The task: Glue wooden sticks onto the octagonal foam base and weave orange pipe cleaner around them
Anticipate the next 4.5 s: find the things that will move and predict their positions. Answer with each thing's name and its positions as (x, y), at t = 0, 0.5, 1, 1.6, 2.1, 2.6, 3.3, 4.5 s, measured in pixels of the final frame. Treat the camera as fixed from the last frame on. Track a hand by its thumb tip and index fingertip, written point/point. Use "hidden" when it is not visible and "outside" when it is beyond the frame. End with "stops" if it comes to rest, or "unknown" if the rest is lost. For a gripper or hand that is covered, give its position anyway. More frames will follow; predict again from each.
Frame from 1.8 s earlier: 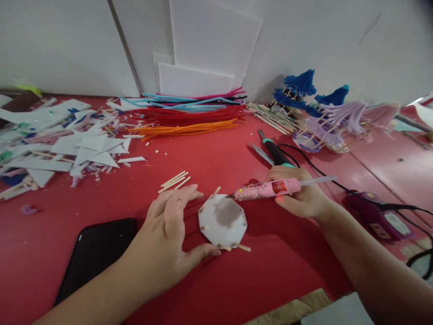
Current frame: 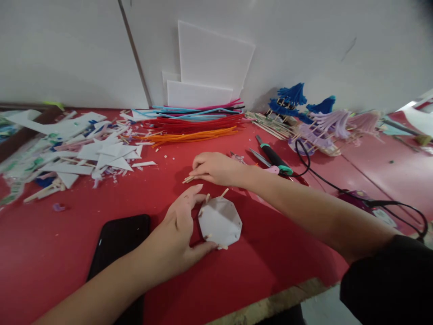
white octagonal foam base: (220, 222) (216, 219) (215, 217) (221, 198) (214, 209) (214, 215) stops
short wooden stick: hidden hidden (237, 192) (237, 183) (232, 199) (237, 191) (233, 196) (229, 195)
left hand: (212, 240)/(207, 200) (207, 245)/(203, 190) (209, 235)/(205, 197) (211, 233)/(200, 188) (218, 235)/(196, 183) (217, 243)/(201, 190) (211, 238)/(201, 192) (190, 196)/(177, 178)
right hand: (194, 177)/(190, 181) (218, 170)/(212, 174) (241, 194)/(234, 181) (242, 185)/(239, 180) (236, 200)/(232, 195) (241, 191)/(239, 183) (236, 197)/(235, 192) (233, 200)/(227, 199)

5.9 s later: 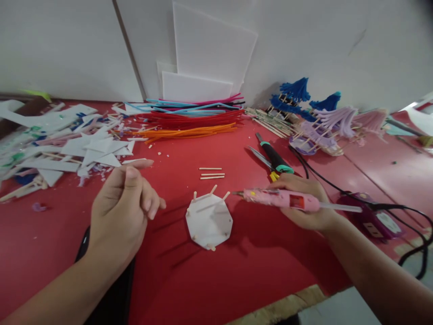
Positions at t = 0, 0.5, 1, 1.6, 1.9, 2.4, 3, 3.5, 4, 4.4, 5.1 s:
pink hot glue gun: (279, 199) (278, 211) (275, 210) (276, 210) (276, 210) (258, 173) stops
short wooden stick: (225, 197) (225, 197) (225, 197) (227, 195) (226, 195) (222, 194) (216, 191) stops
short wooden stick: (212, 178) (212, 178) (212, 178) (212, 178) (212, 178) (212, 178) (210, 178) (231, 171) (231, 198) (231, 202) (230, 203)
left hand: (141, 169)/(153, 166) (169, 184)/(168, 167) unknown
right hand: (277, 199)/(270, 193) (280, 214)/(272, 212) (278, 212)/(280, 215) (280, 210)/(281, 213) (280, 210)/(282, 212) (276, 181)/(265, 163) (219, 181)/(213, 179) (231, 179)/(226, 173) (235, 199)/(226, 192) (234, 203)/(226, 198) (234, 205)/(226, 205)

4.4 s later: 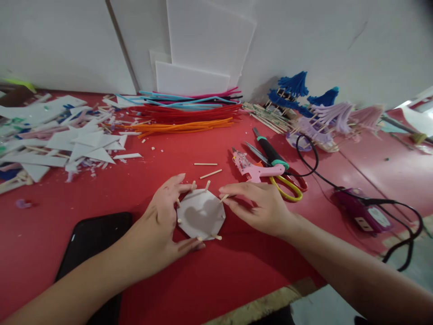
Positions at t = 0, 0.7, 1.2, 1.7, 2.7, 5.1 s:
white octagonal foam base: (201, 214) (201, 215) (201, 215) (201, 215) (198, 211) (183, 186)
pink hot glue gun: (254, 169) (254, 169) (254, 169) (254, 169) (254, 169) (267, 200)
short wooden stick: (210, 174) (210, 174) (210, 174) (208, 175) (224, 203) (233, 200)
left hand: (201, 241)/(196, 192) (202, 241)/(196, 192) (202, 240)/(197, 192) (201, 236)/(194, 190) (204, 234)/(191, 190) (194, 205)/(176, 162)
right hand: (228, 199)/(220, 194) (227, 201)/(220, 201) (226, 202)/(218, 201) (213, 176)/(210, 175) (229, 206)/(227, 200) (263, 201)/(258, 195)

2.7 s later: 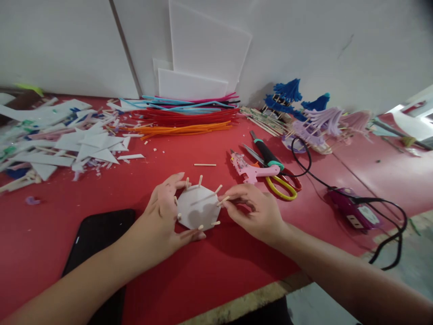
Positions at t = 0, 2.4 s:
white octagonal foam base: (198, 209) (185, 183)
pink hot glue gun: (250, 170) (262, 197)
short wooden stick: (222, 200) (231, 198)
left hand: (203, 230)/(192, 189) (194, 202)/(178, 161)
right hand: (227, 204)/(225, 198) (259, 199)/(253, 193)

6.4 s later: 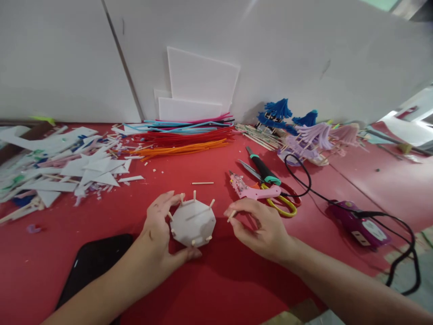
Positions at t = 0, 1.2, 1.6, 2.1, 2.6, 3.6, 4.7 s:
short wooden stick: (231, 217) (217, 219) (217, 221) (218, 219) (218, 220) (218, 223) (218, 216)
short wooden stick: (203, 183) (203, 183) (203, 183) (203, 183) (203, 183) (202, 183) (139, 166)
right hand: (235, 219)/(229, 210) (221, 221)/(214, 221) (220, 221)/(213, 222) (222, 222)/(215, 218) (221, 222)/(218, 225) (214, 185)/(207, 181) unknown

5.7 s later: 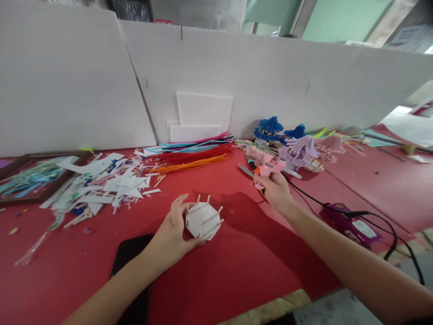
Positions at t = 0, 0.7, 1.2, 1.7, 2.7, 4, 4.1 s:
white octagonal foam base: (203, 221) (203, 220) (196, 213) (197, 213) (194, 208) (193, 198) (193, 200)
pink hot glue gun: (267, 170) (250, 190) stops
orange pipe cleaner: hidden hidden hidden (178, 156) (198, 170) (261, 223) (257, 227)
left hand: (203, 235)/(188, 196) (201, 236)/(191, 204) (197, 229)/(180, 193) (196, 229)/(188, 199) (196, 222)/(184, 196) (197, 214)/(177, 190) (198, 213)/(180, 192)
right hand: (257, 177)/(255, 177) (260, 177)/(247, 171) (178, 170)/(176, 166) (176, 151)/(173, 150) (212, 171)/(212, 168) (234, 216)/(225, 215) (230, 218)/(224, 219)

